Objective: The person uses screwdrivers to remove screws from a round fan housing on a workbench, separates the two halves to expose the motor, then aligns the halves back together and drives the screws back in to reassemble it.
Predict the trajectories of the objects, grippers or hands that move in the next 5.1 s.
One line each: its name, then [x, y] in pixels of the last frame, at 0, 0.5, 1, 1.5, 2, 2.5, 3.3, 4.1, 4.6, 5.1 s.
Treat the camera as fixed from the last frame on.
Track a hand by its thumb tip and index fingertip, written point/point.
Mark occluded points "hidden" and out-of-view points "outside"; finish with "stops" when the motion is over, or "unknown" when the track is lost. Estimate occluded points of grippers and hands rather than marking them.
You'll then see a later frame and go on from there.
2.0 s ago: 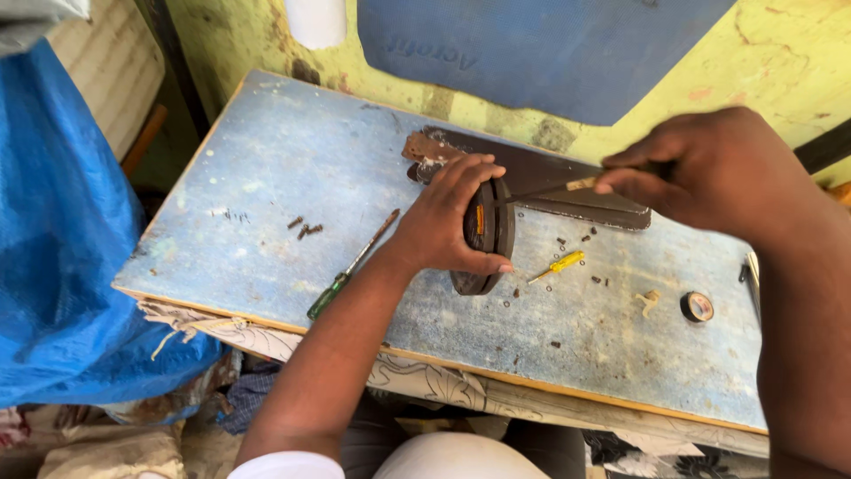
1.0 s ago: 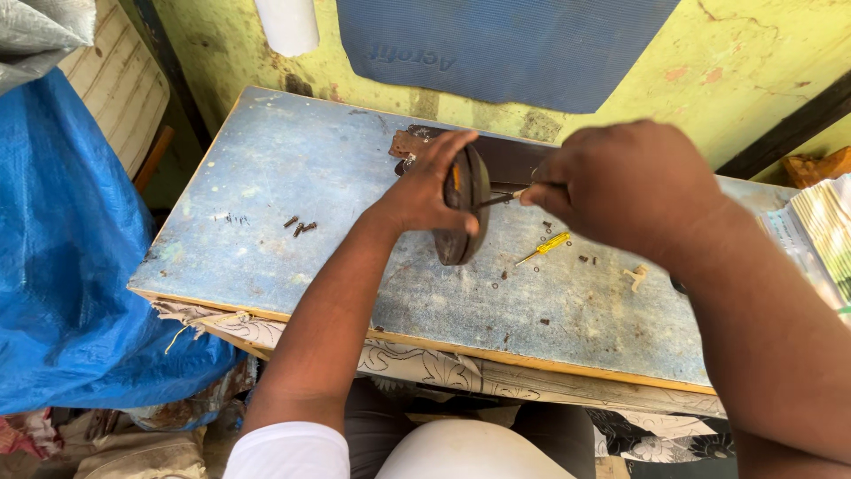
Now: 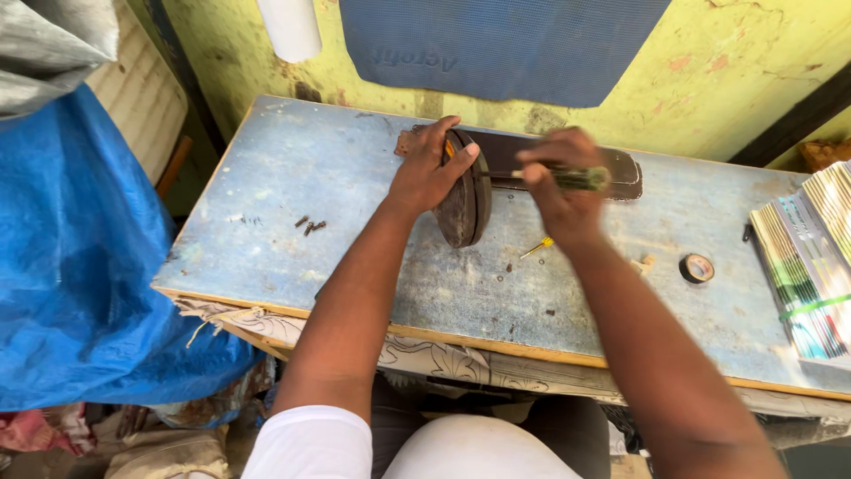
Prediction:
round dark brown fan motor housing: [464, 188] [475, 201] [458, 200] [454, 199] [455, 198] [457, 200] [458, 196] [458, 191] [463, 181] [459, 226]
large screwdriver with dark olive handle: [558, 176] [551, 226] [557, 204] [540, 175] [601, 95] [576, 120] [518, 123] [515, 141] [538, 111] [498, 90]
left hand: [472, 149]/[452, 120] [470, 168]/[443, 154] [433, 152]/[425, 198] [477, 248]/[456, 138] [484, 224]/[460, 144] [485, 230]/[463, 142] [479, 244]/[463, 143] [481, 221]/[463, 138] [487, 225]/[434, 129] [460, 182]/[434, 214]
right hand: [525, 166]/[523, 158] [520, 152]/[488, 150] [515, 134]/[465, 150] [493, 122]/[458, 151] [558, 133]/[542, 130] [563, 125]/[559, 111] [530, 120]/[511, 83] [544, 148]/[523, 114] [576, 102]/[547, 83] [510, 84]/[484, 73]

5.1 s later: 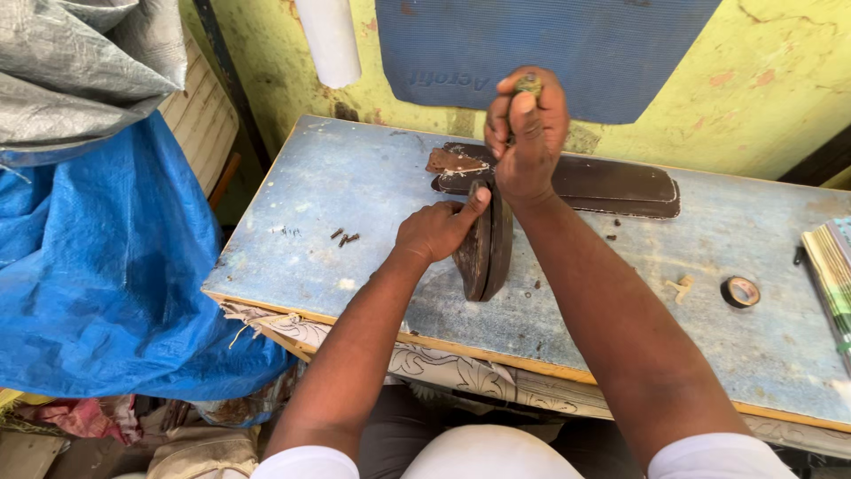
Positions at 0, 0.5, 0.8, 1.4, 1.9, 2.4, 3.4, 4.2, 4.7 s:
round dark brown fan motor housing: [484, 241] [486, 242] [489, 245] [486, 238] [482, 243] [489, 235] [487, 218] stops
large screwdriver with dark olive handle: [519, 113] [527, 104] [542, 83] [523, 126] [516, 228] [544, 180] [506, 142] [506, 151] [514, 155]
left hand: [485, 198]/[460, 229] [477, 214]/[465, 202] [485, 233]/[468, 204] [476, 211]/[459, 214] [475, 192]/[455, 230] [471, 204]/[460, 205] [453, 191]/[441, 216] [509, 282]/[464, 173] [511, 243]/[458, 162]
right hand: [530, 108]/[506, 97] [538, 89]/[514, 83] [555, 64]/[532, 67] [536, 127]/[513, 115] [518, 247]/[502, 217] [572, 192]/[552, 165] [515, 154]/[502, 138] [516, 169]/[499, 146] [530, 169]/[509, 147]

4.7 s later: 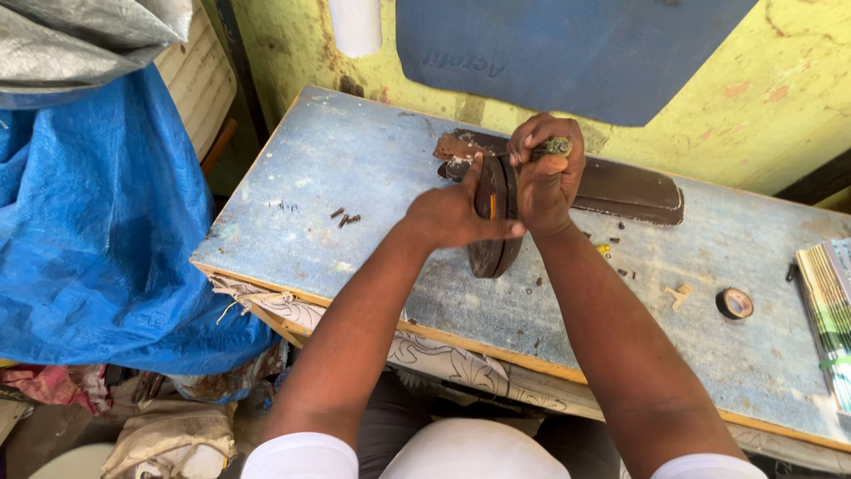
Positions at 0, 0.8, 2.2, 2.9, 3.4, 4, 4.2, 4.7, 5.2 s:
large screwdriver with dark olive handle: [543, 150] [548, 125] [524, 96] [526, 91] [532, 106] [611, 200] [593, 213] [633, 217] [642, 198]
left hand: [522, 240]/[473, 151] [521, 232]/[466, 167] [512, 281]/[481, 179] [518, 266]/[477, 173] [512, 269]/[478, 169] [517, 250]/[473, 167] [520, 258]/[472, 168] [525, 258]/[475, 163] [530, 258]/[488, 166]
right hand: [559, 167]/[536, 142] [586, 107]/[556, 100] [545, 55]/[520, 76] [538, 40]/[521, 66] [558, 82]/[530, 90] [710, 214]/[630, 186] [666, 240]/[598, 206] [733, 236]/[653, 205] [747, 204]/[665, 189]

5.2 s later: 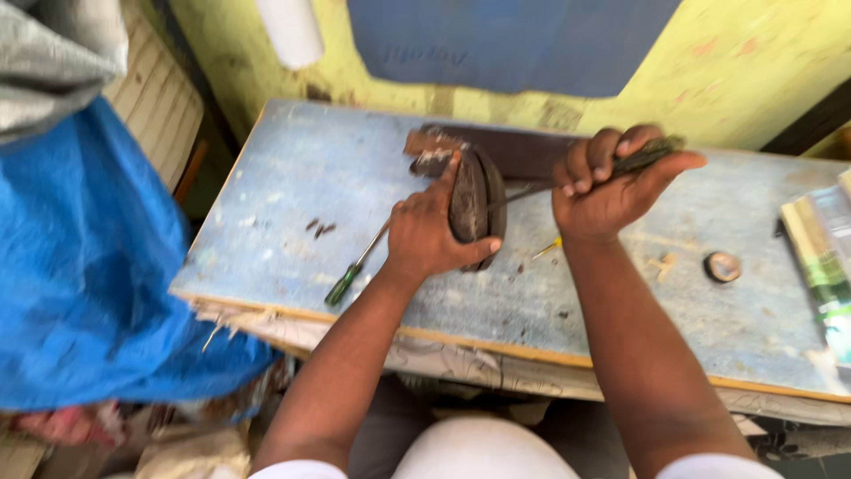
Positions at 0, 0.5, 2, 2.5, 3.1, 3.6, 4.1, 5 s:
round dark brown fan motor housing: [475, 208] [477, 214] [463, 209] [460, 211] [456, 215] [453, 221] [453, 227] [444, 225]
large screwdriver with dark olive handle: [601, 172] [609, 183] [580, 248] stops
left hand: [499, 245]/[446, 157] [502, 252]/[457, 157] [486, 254]/[436, 163] [480, 237]/[434, 161] [479, 243]/[435, 164] [462, 254]/[441, 174] [438, 240]/[447, 182] [479, 155]/[457, 191]
right hand: [701, 166]/[619, 160] [713, 177]/[633, 168] [491, 270]/[487, 141] [472, 283]/[470, 166] [485, 276]/[453, 161] [481, 275]/[464, 174] [453, 273]/[476, 186] [443, 222]/[474, 186]

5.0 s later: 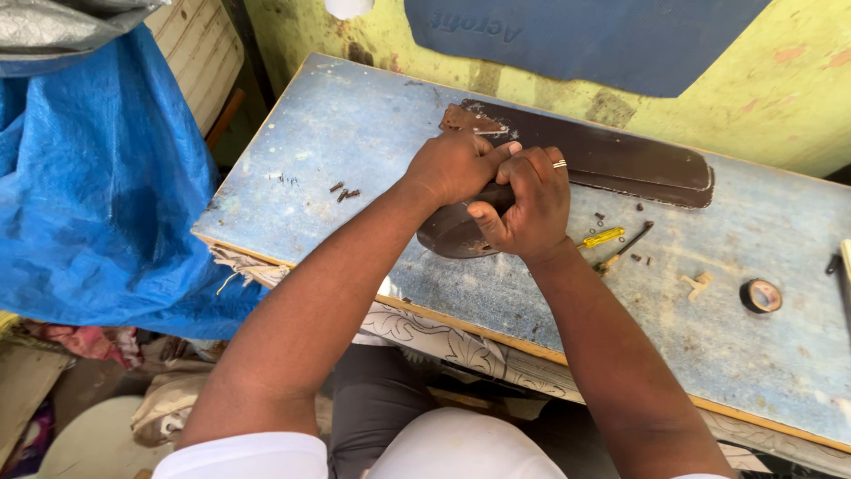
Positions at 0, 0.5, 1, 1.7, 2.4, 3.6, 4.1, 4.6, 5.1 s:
round dark brown fan motor housing: [468, 217] [469, 223] [469, 223] [477, 231] [520, 205] [512, 211] [504, 215] stops
left hand: [517, 149]/[487, 183] [493, 183]/[496, 183] [477, 183]/[470, 183] [493, 183]/[484, 188] [517, 216]/[515, 169] [522, 237]/[505, 155] [495, 270]/[493, 166] [468, 216]/[458, 211] [495, 291]/[501, 184]
right hand: [467, 214]/[506, 181] [461, 218]/[506, 187] [459, 222]/[499, 187] [496, 216]/[523, 185] [493, 259]/[569, 153] [500, 272]/[543, 155] [501, 289]/[538, 165] stops

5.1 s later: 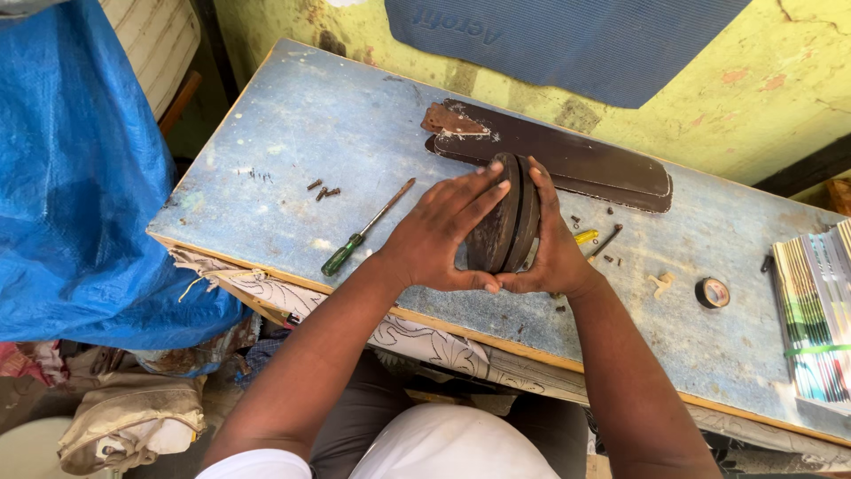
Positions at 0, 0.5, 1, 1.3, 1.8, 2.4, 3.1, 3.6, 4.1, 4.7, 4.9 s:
left hand: [494, 292]/[501, 185] [484, 284]/[510, 167] [498, 288]/[512, 163] [518, 206]/[493, 147] [506, 256]/[508, 148] [504, 267]/[508, 156] [513, 235]/[512, 139] [495, 274]/[507, 168] [503, 250]/[506, 151] [515, 185]/[501, 128] [512, 147]/[498, 149]
right hand: [497, 291]/[534, 167] [496, 289]/[530, 172] [496, 294]/[527, 178] [488, 292]/[524, 181] [491, 292]/[527, 178] [489, 291]/[526, 177] [483, 283]/[522, 173] [483, 292]/[516, 185] [481, 294]/[512, 191] [480, 274]/[517, 175] [475, 283]/[516, 204]

